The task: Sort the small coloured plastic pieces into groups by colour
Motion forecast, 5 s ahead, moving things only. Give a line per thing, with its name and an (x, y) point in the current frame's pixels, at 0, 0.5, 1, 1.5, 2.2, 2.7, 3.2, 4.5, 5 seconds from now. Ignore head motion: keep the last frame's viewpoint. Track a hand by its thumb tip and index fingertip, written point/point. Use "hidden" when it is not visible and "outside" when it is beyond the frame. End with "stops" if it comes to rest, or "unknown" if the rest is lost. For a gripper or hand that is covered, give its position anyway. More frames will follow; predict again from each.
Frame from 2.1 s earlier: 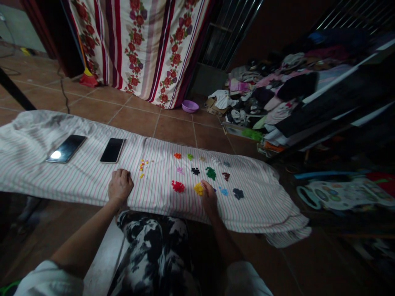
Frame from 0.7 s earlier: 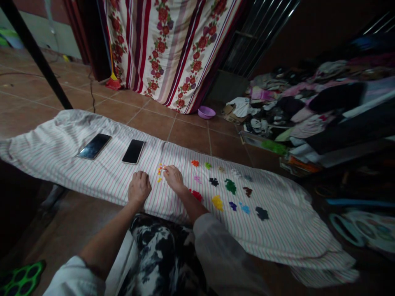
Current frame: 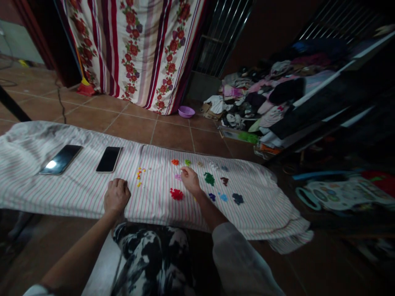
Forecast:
small white plastic piece: (181, 171) (213, 168) (217, 167) hidden hidden hidden hidden hidden hidden
small white plastic piece: hidden hidden hidden hidden (143, 183) (146, 183) (148, 181) (149, 179) (213, 166)
right hand: (184, 173)/(180, 170) (215, 170)/(212, 167) (219, 168)/(216, 166) (213, 167)/(210, 164) (144, 185)/(143, 181) (148, 186)/(145, 186) (150, 184)/(147, 181) (151, 183)/(147, 180) (215, 168)/(212, 166)

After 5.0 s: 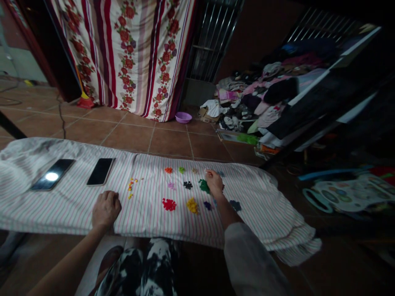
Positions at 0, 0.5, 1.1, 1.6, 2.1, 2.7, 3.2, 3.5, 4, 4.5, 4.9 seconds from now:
small white plastic piece: hidden hidden hidden hidden hidden (134, 183) (134, 186) (139, 183) (203, 173) (214, 175) (213, 173)
right hand: (208, 175)/(206, 172) (215, 174)/(212, 171) (192, 176)/(190, 173) (135, 190)/(132, 185) (130, 190)/(126, 189) (134, 186)/(133, 185) (135, 189)/(134, 185) (141, 186)/(138, 183) (203, 176)/(202, 172) (216, 177)/(214, 175) (214, 178)/(213, 173)

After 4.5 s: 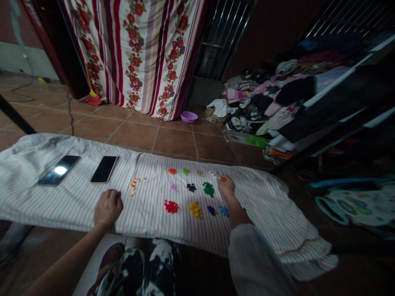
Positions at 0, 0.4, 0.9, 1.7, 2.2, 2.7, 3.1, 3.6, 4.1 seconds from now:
small pink plastic piece: hidden hidden hidden hidden (136, 182) (137, 182) (139, 181) (144, 179) (170, 180)
right hand: (221, 181)/(219, 178) (219, 181)/(218, 176) (219, 178)/(216, 173) (139, 183)/(140, 176) (137, 182)/(138, 181) (139, 182)/(139, 181) (140, 182)/(140, 180) (144, 180)/(144, 180) (171, 182)/(169, 181)

